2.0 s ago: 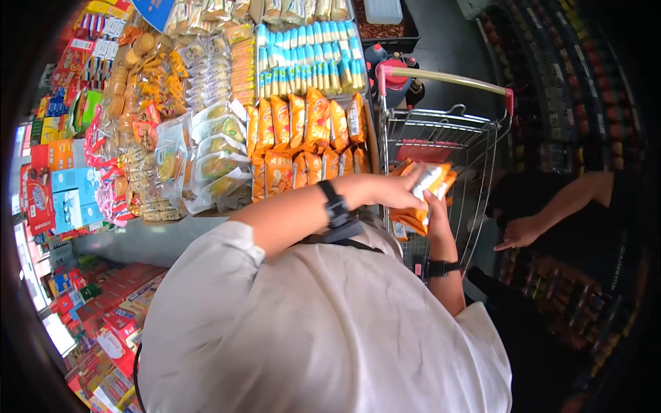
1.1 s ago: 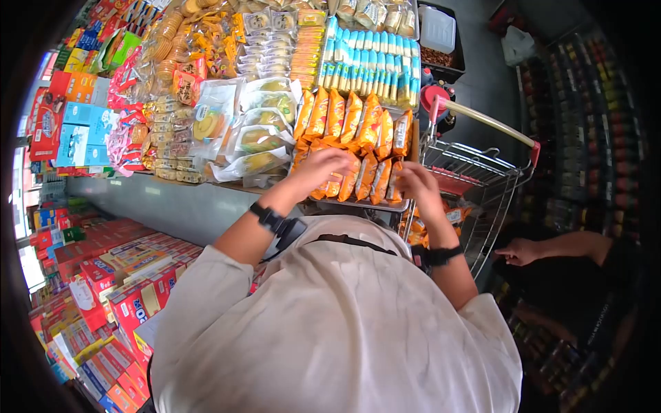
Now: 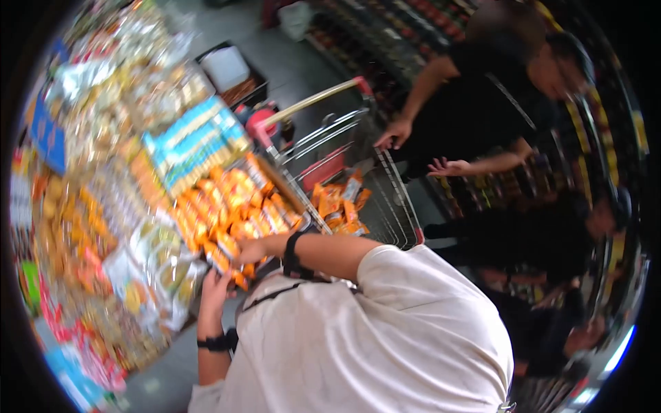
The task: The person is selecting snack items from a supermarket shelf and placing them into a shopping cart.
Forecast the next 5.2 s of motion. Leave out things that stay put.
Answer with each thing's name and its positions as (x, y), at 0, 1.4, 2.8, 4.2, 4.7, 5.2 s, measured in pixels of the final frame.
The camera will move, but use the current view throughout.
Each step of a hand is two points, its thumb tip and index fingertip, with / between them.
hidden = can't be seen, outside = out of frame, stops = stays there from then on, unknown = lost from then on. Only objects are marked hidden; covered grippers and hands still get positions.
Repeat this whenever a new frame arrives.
bunch of orange snack packets: (226, 258) (282, 278) (352, 200) hidden hidden hidden
bunch of orange snack packets: (238, 188) (238, 188) (238, 188) (213, 192) (222, 198) (248, 222)
left hand: (228, 279)/(228, 275) (282, 300)/(279, 268) (353, 191)/(337, 189) (202, 194)/(199, 199) (215, 197)/(220, 204) (226, 225)/(233, 214)
right hand: (233, 278)/(236, 260) (295, 306)/(299, 266) (353, 209)/(350, 198) (217, 204)/(225, 199) (223, 220)/(223, 195) (256, 240)/(255, 204)

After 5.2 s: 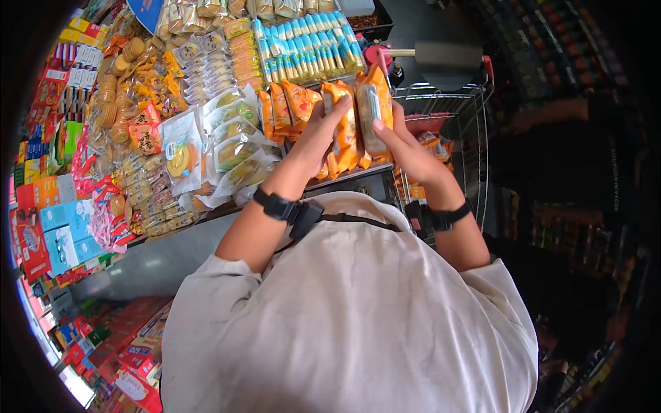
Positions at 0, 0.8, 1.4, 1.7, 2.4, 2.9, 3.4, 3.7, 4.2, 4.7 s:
bunch of orange snack packets: (357, 119) (405, 136) (422, 174) (445, 203) (462, 185) (429, 157) (421, 143) (423, 139) hidden hidden
left hand: (345, 101)/(350, 101) (405, 150)/(393, 125) (412, 170)/(417, 159) (460, 212)/(463, 205) (474, 187)/(470, 181) (417, 145)/(417, 153) (404, 134)/(411, 146) (408, 132)/(417, 141) (311, 124)/(303, 116) (299, 111)/(283, 109)
right hand: (371, 129)/(378, 103) (419, 180)/(446, 125) (410, 194)/(450, 170) (441, 231)/(476, 215) (462, 198)/(469, 187) (434, 156)/(439, 157) (427, 137)/(433, 136) (434, 146)/(433, 145) (364, 115)/(359, 107) (293, 119)/(310, 104)

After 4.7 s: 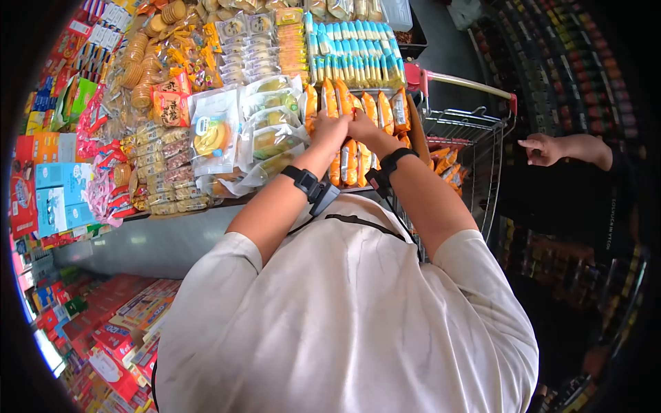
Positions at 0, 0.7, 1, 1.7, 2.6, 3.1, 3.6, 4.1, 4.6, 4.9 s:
bunch of orange snack packets: (337, 102) (395, 124) (457, 170) (477, 187) (485, 175) hidden hidden hidden hidden hidden
orange snack packet: (310, 106) (310, 106) (310, 106) (310, 106) (310, 106) (310, 106) (312, 109) (329, 120) (365, 140) (367, 140)
left hand: (348, 114)/(327, 108) (390, 114)/(385, 114) (453, 164)/(444, 137) (479, 181)/(472, 184) (470, 171)/(466, 169) (366, 146)/(360, 139) (328, 152)/(332, 151) (326, 142)/(336, 147) (376, 152)/(363, 144) (374, 150)/(350, 134)
right hand: (337, 120)/(352, 109) (399, 145)/(409, 124) (454, 184)/(462, 156) (473, 185)/(467, 184) (460, 197)/(458, 193) (406, 152)/(402, 148) (306, 121)/(323, 106) (329, 132)/(336, 121) (364, 162)/(369, 151) (384, 152)/(384, 143)

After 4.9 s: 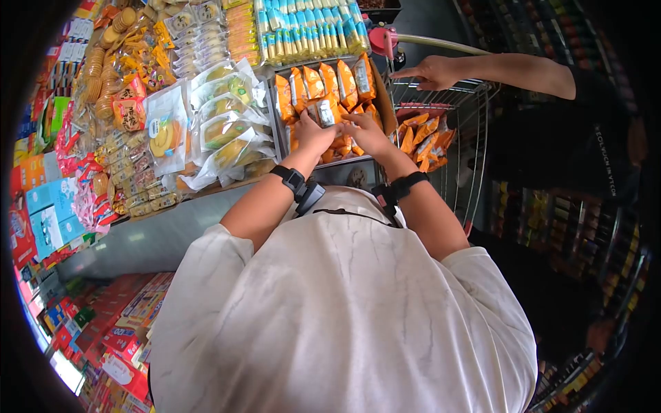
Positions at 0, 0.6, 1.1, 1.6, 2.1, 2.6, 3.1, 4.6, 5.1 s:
orange snack packet: (325, 114) (319, 120) (310, 127) (326, 122) (341, 120) (372, 130) (436, 152) hidden hidden
orange snack packet: (372, 117) (369, 117) (365, 118) (369, 117) (379, 130) (433, 155) (460, 173) hidden hidden
left hand: (335, 123)/(308, 110) (327, 123)/(313, 115) (308, 121)/(310, 115) (325, 117)/(328, 112) (345, 116)/(345, 110) (394, 120)/(404, 122) (455, 164)/(451, 161) (348, 112)/(350, 110) (355, 92)/(355, 94)
right hand: (342, 125)/(345, 115) (355, 117)/(363, 116) (361, 114)/(367, 109) (362, 111)/(374, 103) (390, 116)/(390, 118) (407, 136)/(422, 108) (454, 169)/(452, 162) (413, 128)/(407, 125) (357, 94)/(368, 88)

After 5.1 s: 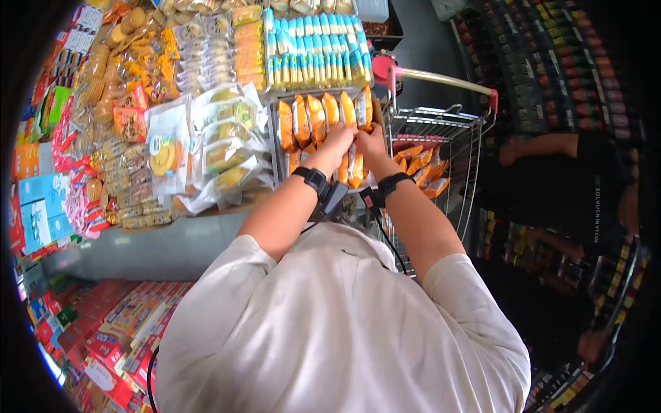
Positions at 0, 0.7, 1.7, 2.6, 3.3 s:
bunch of orange snack packets: (356, 110) (355, 113) (450, 210) (408, 223) (408, 231)
left hand: (356, 130)/(356, 132) (360, 115)/(347, 119) (459, 221)/(454, 208) (416, 229)/(414, 226) (365, 178)/(368, 176)
right hand: (357, 131)/(367, 125) (359, 124)/(369, 115) (435, 218)/(445, 208) (404, 231)/(395, 232) (422, 203)/(414, 205)

